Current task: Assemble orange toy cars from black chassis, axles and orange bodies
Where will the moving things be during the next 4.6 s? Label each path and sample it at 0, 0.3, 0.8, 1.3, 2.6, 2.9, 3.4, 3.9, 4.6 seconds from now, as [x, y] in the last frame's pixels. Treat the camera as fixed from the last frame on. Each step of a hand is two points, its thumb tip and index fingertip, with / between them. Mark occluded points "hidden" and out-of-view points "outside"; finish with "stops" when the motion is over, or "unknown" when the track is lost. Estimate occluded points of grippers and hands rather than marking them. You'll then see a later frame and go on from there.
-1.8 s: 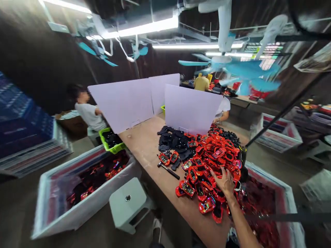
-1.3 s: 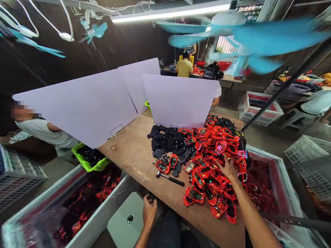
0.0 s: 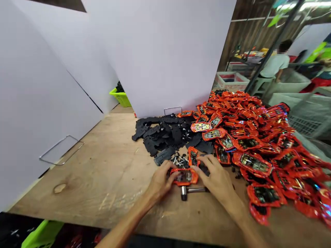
orange toy car body: [184, 177] [160, 191] [150, 205] [186, 203] [208, 202] [208, 202] [164, 215] [152, 220] [156, 218]
black toy car chassis: hidden hidden [154, 161] [160, 155] [142, 212] [145, 214] [142, 216] [140, 231] [154, 212]
left hand: [178, 172]/[177, 172] [158, 186]/[158, 186] [149, 213]/[153, 205] [165, 160]/[162, 154] [144, 202]/[146, 199] [148, 202]/[146, 201] [146, 206]/[146, 205] [143, 205]/[144, 209] [151, 224]/[152, 210]
right hand: [197, 167]/[197, 161] [185, 189]/[188, 183] [159, 203]/[163, 186] [188, 213]/[192, 195] [144, 217]/[147, 193] [166, 213]/[171, 187] [166, 227]/[170, 198] [155, 230]/[156, 205] [164, 220]/[166, 209]

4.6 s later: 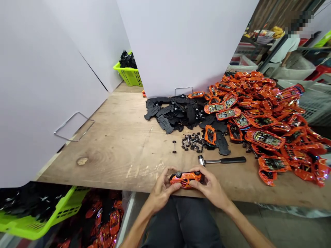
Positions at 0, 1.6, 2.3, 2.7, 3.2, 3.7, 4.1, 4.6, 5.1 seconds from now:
small hammer with black handle: [222, 161] [222, 161] [222, 161] [222, 161] [222, 161] [224, 183] [223, 195] [220, 184] [228, 174]
orange toy car body: [185, 180] [188, 184] [189, 186] [190, 185] [191, 194] [182, 216] [180, 222] [180, 220] [200, 225]
black toy car chassis: [185, 174] [190, 180] [190, 181] [190, 181] [190, 194] [191, 208] [188, 211] [188, 208] [191, 219]
left hand: [182, 184]/[178, 175] [187, 183]/[186, 173] [187, 182]/[185, 182] [186, 184]/[188, 180] [186, 196]/[188, 181] [188, 207]/[198, 201] [186, 206]/[197, 201] [186, 205]/[196, 199] [194, 206]/[198, 204]
right hand: [191, 181]/[190, 174] [194, 184]/[191, 177] [196, 186]/[195, 180] [194, 186]/[194, 181] [202, 179]/[200, 174] [214, 182]/[212, 180] [217, 192]/[200, 184] [214, 185]/[199, 176] [217, 180]/[215, 169]

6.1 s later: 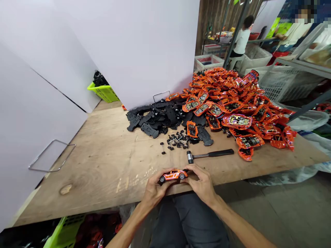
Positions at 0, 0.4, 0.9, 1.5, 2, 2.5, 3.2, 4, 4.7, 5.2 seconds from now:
orange toy car body: [173, 176] [174, 182] [153, 190] [143, 198] [154, 169] [133, 177] [145, 165] [128, 170] stops
black toy car chassis: [174, 181] [175, 186] [156, 196] [144, 195] [150, 170] [144, 186] hidden hidden hidden hidden
orange toy car body: [192, 129] [192, 129] [192, 129] [192, 129] [192, 130] [191, 154] [183, 166] [181, 168] [179, 177] [179, 177]
black toy car chassis: [205, 136] [205, 136] [205, 136] [205, 136] [205, 136] [205, 136] [205, 136] [204, 135] [153, 163] [163, 170]
metal axle with black wheels: [162, 148] [162, 148] [162, 148] [162, 148] [162, 148] [162, 148] [162, 148] [162, 148] [162, 148] [158, 172]
left hand: [175, 180]/[175, 171] [182, 191]/[180, 177] [176, 199]/[172, 198] [143, 176]/[156, 179] [153, 157]/[159, 164] [146, 182]/[147, 170] [146, 166]/[144, 156] [176, 164]/[175, 164] [153, 165]/[148, 159] [151, 172]/[152, 163]
right hand: [183, 176]/[183, 171] [187, 181]/[183, 172] [194, 176]/[195, 153] [205, 159]/[203, 154] [192, 142]/[192, 136] [206, 164]/[196, 161] [192, 174]/[190, 168] [204, 140]/[210, 134] [166, 151]/[167, 142] [156, 185]/[156, 166]

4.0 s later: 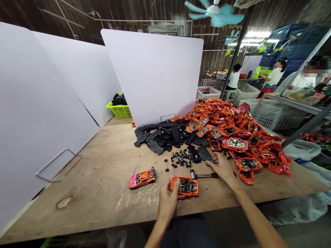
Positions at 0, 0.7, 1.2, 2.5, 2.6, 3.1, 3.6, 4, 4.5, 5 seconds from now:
orange toy car body: [142, 178] [142, 178] [142, 178] [114, 194] [111, 192] [83, 165] stops
black toy car chassis: hidden hidden hidden [111, 186] [108, 185] [82, 160] stops
orange toy car body: [185, 186] [183, 193] [183, 193] [183, 193] [183, 193] [183, 193] [177, 184] [173, 203] [198, 181] [171, 194]
black toy car chassis: [205, 154] [158, 178] [167, 186] [147, 209] [147, 213] [148, 207] [166, 200] [148, 211] [161, 204] [164, 200]
metal axle with black wheels: [167, 165] [167, 165] [165, 186] hidden hidden hidden hidden hidden hidden hidden
left hand: [180, 180]/[178, 181] [161, 178]/[155, 173] [157, 186]/[157, 178] [140, 203]/[142, 200] [139, 206]/[142, 202] [144, 203]/[143, 199] [162, 196]/[160, 195] [143, 205]/[141, 204] [154, 198]/[152, 197] [157, 183]/[168, 190]
right hand: [206, 159]/[212, 154] [172, 165]/[173, 157] [162, 199]/[163, 179] [106, 189]/[111, 172] [102, 204]/[103, 181] [174, 174]/[174, 167] [185, 189]/[180, 180] [176, 212]/[173, 198] [196, 187]/[195, 172] [172, 207]/[168, 189]

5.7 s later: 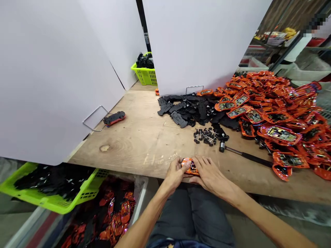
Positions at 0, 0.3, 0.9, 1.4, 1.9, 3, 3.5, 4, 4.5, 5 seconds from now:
small hammer with black handle: [246, 155] [246, 155] [246, 155] [246, 155] [246, 155] [245, 156] [234, 166] [237, 174] [239, 172] [240, 165]
orange toy car body: [190, 166] [204, 165] [215, 169] [216, 168] [213, 170] [212, 214] [202, 203] [203, 202] [203, 204] [230, 208]
black toy car chassis: [200, 163] [205, 159] hidden hidden hidden [220, 199] [208, 189] [209, 189] [209, 189] [217, 194]
left hand: [193, 162]/[187, 165] [198, 168]/[195, 164] [213, 178]/[209, 170] [217, 173]/[210, 165] [211, 166]/[206, 168] [213, 201]/[219, 194] [203, 190]/[212, 186] [202, 191]/[211, 187] [202, 190]/[211, 186] [219, 193]/[217, 185]
right hand: [189, 181]/[189, 160] [209, 168]/[206, 160] [212, 172]/[212, 165] [215, 174]/[221, 158] [215, 171]/[211, 167] [239, 150]/[237, 152] [236, 171]/[220, 162] [237, 176]/[220, 170] [241, 178]/[224, 169] [233, 170]/[229, 159]

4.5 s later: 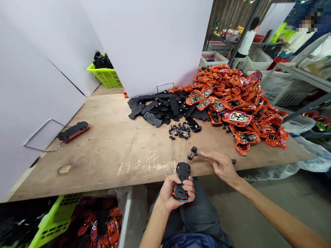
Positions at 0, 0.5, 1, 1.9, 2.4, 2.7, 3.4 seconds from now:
small hammer with black handle: [211, 157] [210, 151] stops
orange toy car body: [177, 196] [199, 193] [186, 160] [180, 157] [75, 122] [73, 124] [73, 124]
black toy car chassis: [182, 181] [187, 183] [183, 165] [173, 158] [81, 126] [71, 121] [71, 121]
black toy car chassis: [193, 125] [193, 125] [193, 125] [193, 125] [193, 125] [193, 125] [170, 141]
left hand: [178, 183]/[187, 176] [191, 181]/[192, 174] [183, 167]/[184, 158] [183, 163]/[179, 172] [88, 129]/[75, 132] [99, 126]/[95, 124] [168, 133]/[167, 135]
right hand: [213, 162]/[198, 157] [204, 157]/[201, 148] [187, 162]/[189, 156] [190, 143]/[186, 137] [213, 128]/[211, 125] [197, 131]/[195, 125] [183, 145]/[182, 136]

